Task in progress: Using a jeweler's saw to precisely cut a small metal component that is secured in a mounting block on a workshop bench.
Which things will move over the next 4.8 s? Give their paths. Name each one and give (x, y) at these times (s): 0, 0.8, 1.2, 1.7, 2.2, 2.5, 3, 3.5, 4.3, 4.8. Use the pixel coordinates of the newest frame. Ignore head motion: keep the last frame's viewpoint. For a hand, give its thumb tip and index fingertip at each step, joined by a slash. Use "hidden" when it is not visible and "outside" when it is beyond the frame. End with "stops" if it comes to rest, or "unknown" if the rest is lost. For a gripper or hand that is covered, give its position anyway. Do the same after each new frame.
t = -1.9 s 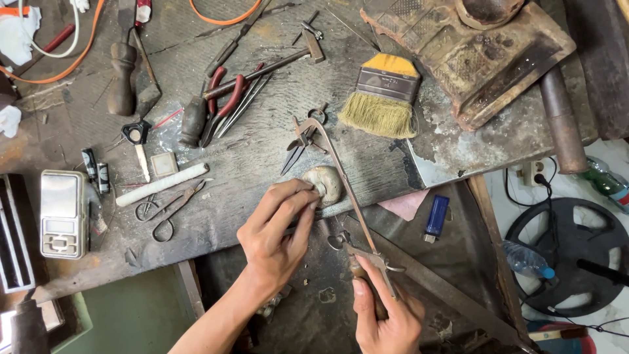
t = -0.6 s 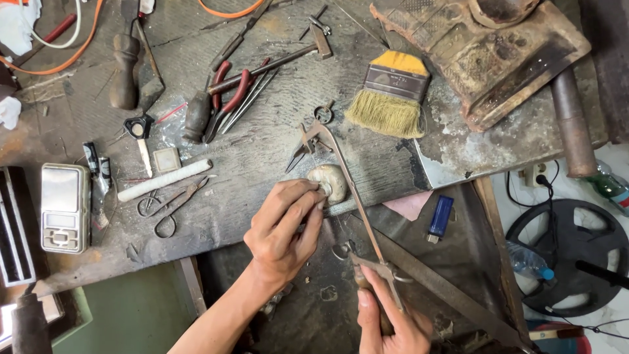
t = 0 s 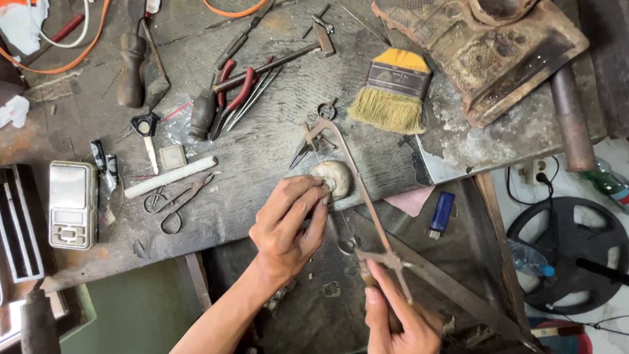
jeweler's saw with wooden handle: (372, 214) (367, 211) (379, 223) (370, 216) (430, 214) (436, 205) (437, 194) (439, 195) (443, 193) (424, 204)
small silver ring: (328, 184) (328, 185) (328, 185) (329, 184) (328, 184) (326, 181) (328, 183) (325, 188) (325, 193) (284, 198)
left hand: (327, 194)/(326, 192) (326, 193)/(326, 193) (326, 194)/(326, 194) (327, 195)/(328, 194) (325, 191)/(326, 193) (323, 189)/(321, 189) (330, 193)/(324, 192) (333, 201)/(308, 178) (331, 208)/(295, 178) (286, 206)/(281, 192)
right hand: (374, 288)/(371, 267) (367, 292)/(369, 268) (383, 302)/(381, 280) (374, 294)/(374, 271) (411, 297)/(411, 274) (412, 284)/(416, 262) (411, 276)/(416, 255) (413, 275)/(419, 254) (418, 277)/(424, 254) (401, 291)/(408, 266)

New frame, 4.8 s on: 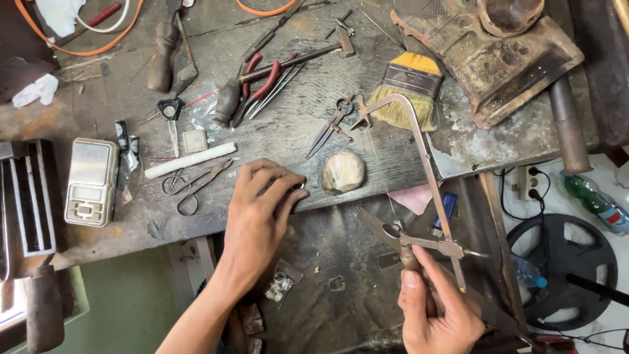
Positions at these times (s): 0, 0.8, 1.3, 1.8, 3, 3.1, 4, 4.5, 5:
jeweler's saw with wooden handle: (434, 193) (316, 221) (360, 211) (413, 193) (374, 188) (374, 188) (390, 206) (380, 195) (377, 179)
small silver ring: (301, 185) (293, 184) (293, 184) (331, 180) (342, 173) stops
white wax stick: (190, 161) (294, 256) (152, 156) (147, 165) stops
left hand: (305, 189)/(301, 176) (291, 249)/(303, 239) (149, 175)/(140, 154) (334, 183)/(333, 173) (346, 171)/(340, 174) (345, 172)/(339, 174) (346, 171)/(336, 179) (346, 171)/(339, 178) (346, 171)/(341, 175)
right hand: (412, 273)/(418, 251) (341, 292)/(341, 275) (361, 287)/(368, 270) (390, 279)/(399, 247) (373, 253)/(373, 234) (372, 254)/(373, 235) (396, 271)/(386, 254) (382, 264)/(380, 243) (382, 253)/(379, 227)

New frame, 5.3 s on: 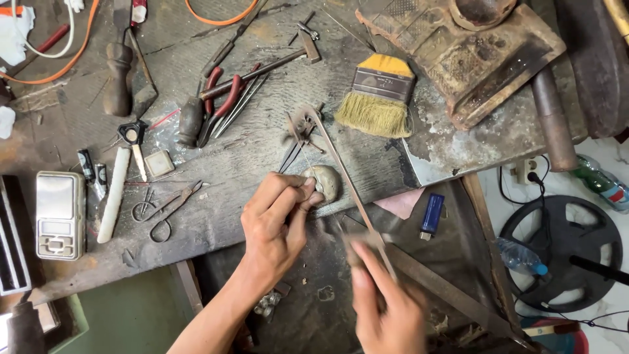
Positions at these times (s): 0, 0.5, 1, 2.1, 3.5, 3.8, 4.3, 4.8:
jeweler's saw with wooden handle: (352, 194) (371, 221) (352, 197) (355, 196) (366, 219) (377, 217) (355, 197) (361, 210)
right hand: (359, 274)/(356, 247) (382, 302)/(376, 280) (356, 278)/(354, 251) (359, 280)/(356, 248) (371, 296)/(366, 275) (374, 296)/(370, 280) (359, 277)/(359, 251) (367, 285)/(363, 264)

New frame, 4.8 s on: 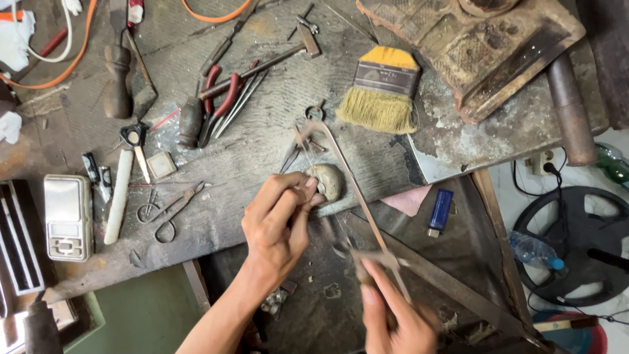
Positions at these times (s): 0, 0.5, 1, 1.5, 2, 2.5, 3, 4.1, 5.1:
jeweler's saw with wooden handle: (365, 210) (363, 215) (354, 198) (356, 196) (367, 215) (411, 200) (389, 198) (400, 209) (297, 250)
small silver ring: (318, 188) (317, 187) (315, 186) (316, 186) (316, 187) (316, 187) (317, 188) (258, 205) (258, 205)
white wax stick: (119, 197) (119, 197) (119, 197) (119, 197) (119, 197) (119, 197) (119, 197) (119, 197) (181, 223)
left hand: (317, 188)/(310, 194) (315, 187)/(307, 198) (311, 185)/(306, 199) (314, 186)/(305, 201) (315, 187)/(306, 201) (315, 188)/(305, 200) (326, 195)/(305, 195) (142, 208)/(121, 202) (157, 245)/(167, 228)
right hand: (371, 287)/(367, 265) (371, 297)/(371, 275) (357, 281)/(356, 252) (361, 279)/(361, 250) (374, 298)/(372, 276) (396, 292)/(394, 267) (387, 285)/(387, 258) (377, 304)/(383, 273) (326, 319)/(326, 299)

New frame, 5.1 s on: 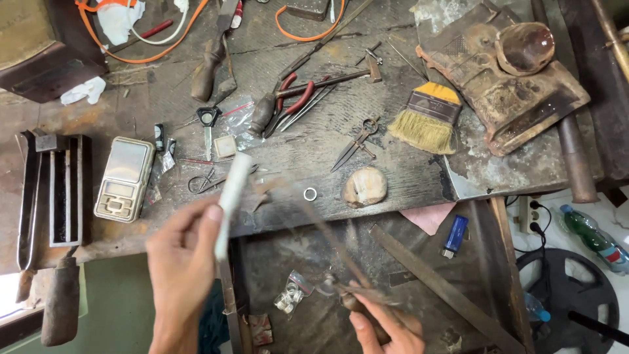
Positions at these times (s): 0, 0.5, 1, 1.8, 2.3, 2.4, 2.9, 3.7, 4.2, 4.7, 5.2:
jeweler's saw with wooden handle: (334, 243) (442, 212) (421, 210) (395, 207) (394, 209) (394, 209) (393, 213) (396, 227) (392, 216) (394, 207) (400, 228)
small silver ring: (310, 194) (321, 187) (368, 182) stops
white wax stick: (231, 202) (169, 174) stops
left hand: (216, 213)/(223, 201) (319, 192)/(322, 180) (381, 184)/(375, 175) (368, 188)/(366, 187) stops
right hand: (356, 309)/(357, 291) (411, 293)/(427, 262) (408, 286)/(417, 263) (391, 272)/(394, 254) (393, 273)/(394, 254) (391, 272)/(394, 255) (392, 277)/(393, 262) (402, 296)/(401, 281) (391, 282)/(393, 265) (391, 275)/(395, 256) (403, 302)/(405, 284)

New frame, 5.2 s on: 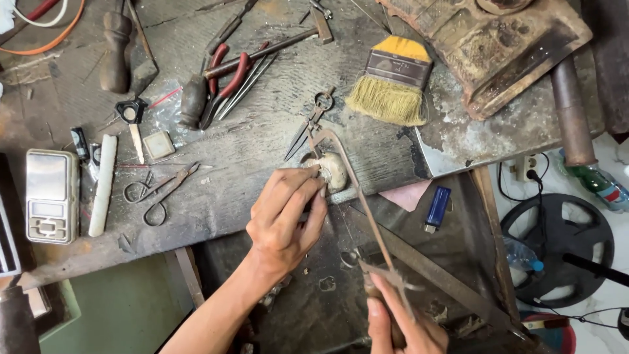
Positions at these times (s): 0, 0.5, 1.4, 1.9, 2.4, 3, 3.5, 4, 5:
jeweler's saw with wooden handle: (371, 217) (361, 210) (359, 200) (359, 196) (363, 201) (364, 199) (366, 215) (362, 204) (369, 213)
right hand: (375, 300)/(377, 279) (363, 287)/(364, 267) (359, 280)/(362, 256) (358, 276)/(359, 256) (359, 278)/(361, 259) (362, 281)/(365, 258) (367, 291)/(367, 272) (355, 281)/(360, 258) (360, 289)/(365, 269)

